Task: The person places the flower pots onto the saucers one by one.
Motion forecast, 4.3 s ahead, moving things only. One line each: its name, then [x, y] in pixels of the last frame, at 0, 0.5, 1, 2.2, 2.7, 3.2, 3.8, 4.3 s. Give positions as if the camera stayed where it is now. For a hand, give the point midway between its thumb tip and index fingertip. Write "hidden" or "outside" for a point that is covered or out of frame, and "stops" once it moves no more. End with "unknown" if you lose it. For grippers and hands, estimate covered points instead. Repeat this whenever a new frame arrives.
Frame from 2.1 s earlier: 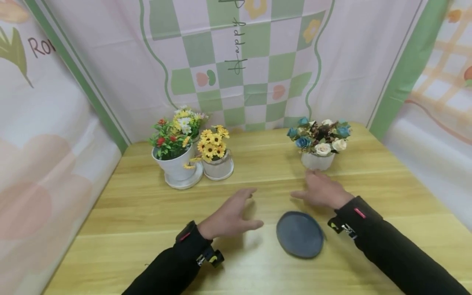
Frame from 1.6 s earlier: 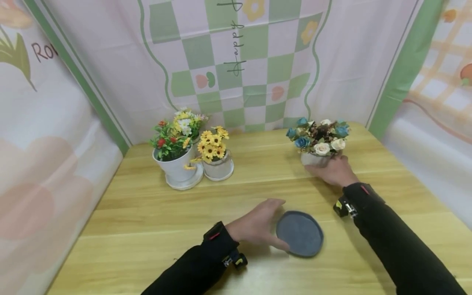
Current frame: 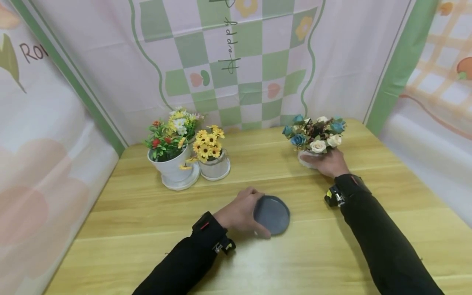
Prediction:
dark gray saucer: [271, 215] [258, 204] stops
white pot of blue and cream roses: [314, 143] [314, 143] [314, 143] [311, 148] [309, 153] [305, 158] [302, 164] [299, 168]
left hand: [278, 215] [264, 204] stops

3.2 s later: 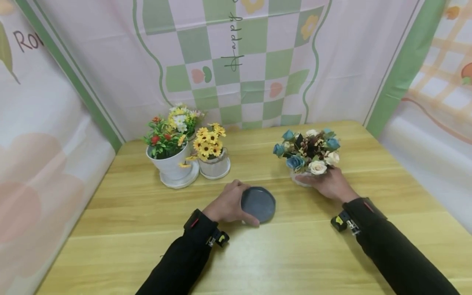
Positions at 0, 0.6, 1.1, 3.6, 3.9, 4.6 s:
dark gray saucer: [258, 204] [258, 204] [257, 205] [258, 204] [257, 205] [260, 217]
white pot of blue and cream roses: [308, 159] [304, 165] [302, 169] hidden [280, 177] [255, 184]
right hand: [312, 164] [308, 169] [304, 175] unknown

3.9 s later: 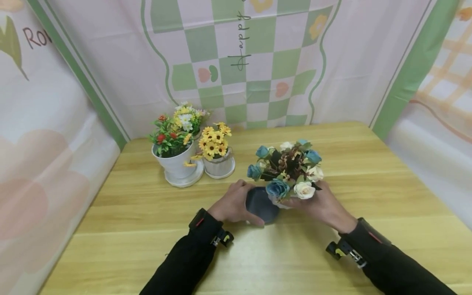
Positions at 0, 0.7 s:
dark gray saucer: [262, 206] [265, 218]
white pot of blue and cream roses: [286, 178] [261, 185]
right hand: [292, 182] [271, 191]

